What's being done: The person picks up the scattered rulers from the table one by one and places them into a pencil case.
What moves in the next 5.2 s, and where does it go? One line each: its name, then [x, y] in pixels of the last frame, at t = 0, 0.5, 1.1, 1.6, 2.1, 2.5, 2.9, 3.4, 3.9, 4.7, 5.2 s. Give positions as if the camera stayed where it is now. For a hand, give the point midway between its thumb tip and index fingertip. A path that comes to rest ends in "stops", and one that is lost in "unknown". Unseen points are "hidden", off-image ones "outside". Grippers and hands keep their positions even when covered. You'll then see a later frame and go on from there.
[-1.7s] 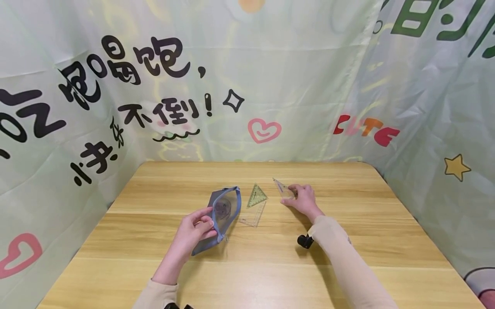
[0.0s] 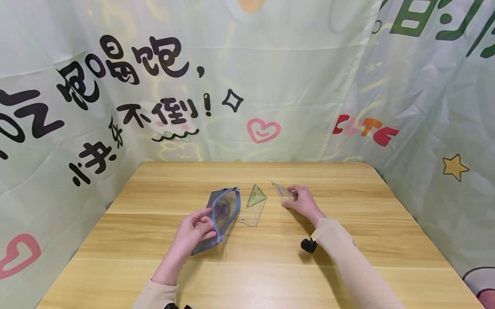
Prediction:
small clear purplish triangle ruler: [282, 191] [282, 194] [282, 196] [282, 196] [281, 196] [278, 197] [275, 198] [271, 201] [267, 204] [257, 208] [250, 208]
right hand: [289, 196] [293, 196] [295, 198] [294, 197] [294, 197] [291, 198] [287, 199] [282, 201] [278, 202] [268, 206] [260, 205]

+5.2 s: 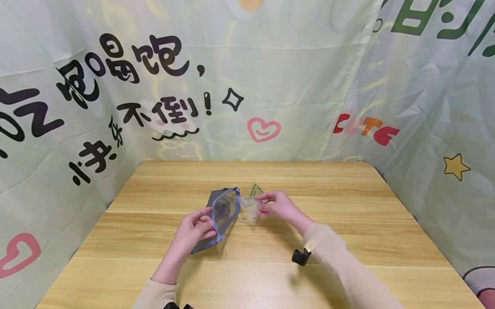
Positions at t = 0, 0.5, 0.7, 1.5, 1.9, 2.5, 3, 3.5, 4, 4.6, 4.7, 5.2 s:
small clear purplish triangle ruler: [251, 208] [244, 207] [242, 207] [234, 206] [231, 207] [230, 208] hidden hidden hidden hidden hidden hidden
right hand: [261, 205] [254, 204] [253, 204] [245, 203] [243, 202] [243, 202] [246, 201] [249, 200] [251, 200] stops

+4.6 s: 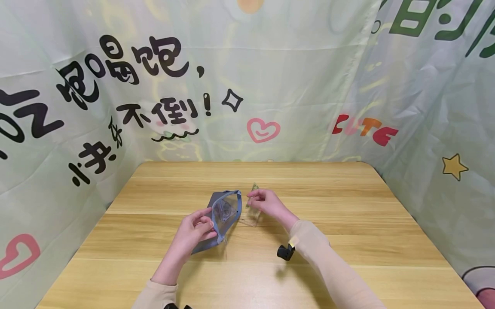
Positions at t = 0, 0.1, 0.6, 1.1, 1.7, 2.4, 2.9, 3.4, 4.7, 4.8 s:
right hand: [252, 201] [253, 201] [252, 204] [253, 207] [252, 212] [255, 217] [257, 217] stops

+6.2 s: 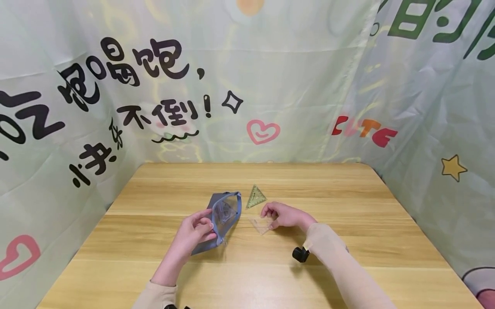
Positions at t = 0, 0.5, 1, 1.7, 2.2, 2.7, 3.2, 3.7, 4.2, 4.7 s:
large clear triangle ruler: [264, 222] [261, 220] [261, 218] [262, 219] [263, 219] [263, 221] [262, 220] [258, 218] [254, 216] [249, 213]
right hand: [271, 224] [268, 222] [268, 221] [268, 219] [270, 219] [270, 220] [270, 216] [267, 213] [263, 211] [258, 210]

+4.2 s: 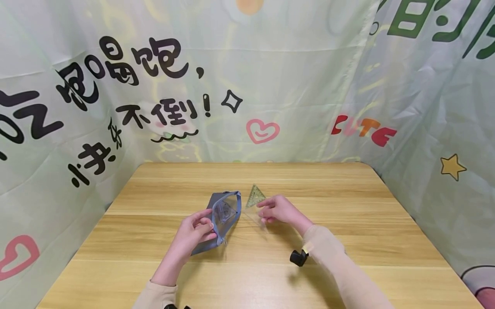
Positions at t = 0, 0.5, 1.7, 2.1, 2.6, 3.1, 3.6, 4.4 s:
large clear triangle ruler: [254, 215] [248, 213] [234, 213] [230, 213] [225, 214] [224, 214] [223, 213] hidden
right hand: [263, 211] [258, 209] [243, 209] [239, 208] [234, 208] [232, 208] [231, 209] [235, 208]

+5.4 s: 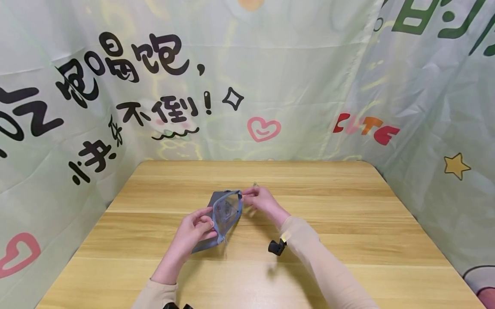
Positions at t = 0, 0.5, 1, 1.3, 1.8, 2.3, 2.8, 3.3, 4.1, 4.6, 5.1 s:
green triangle ruler: [255, 185] [255, 185] [255, 185] [255, 185] [255, 185] [254, 194] [256, 194] [255, 195] [259, 196] stops
right hand: [245, 198] [251, 195] [255, 190] [257, 187] [257, 187] [256, 189] [259, 191] [258, 192] [261, 195] stops

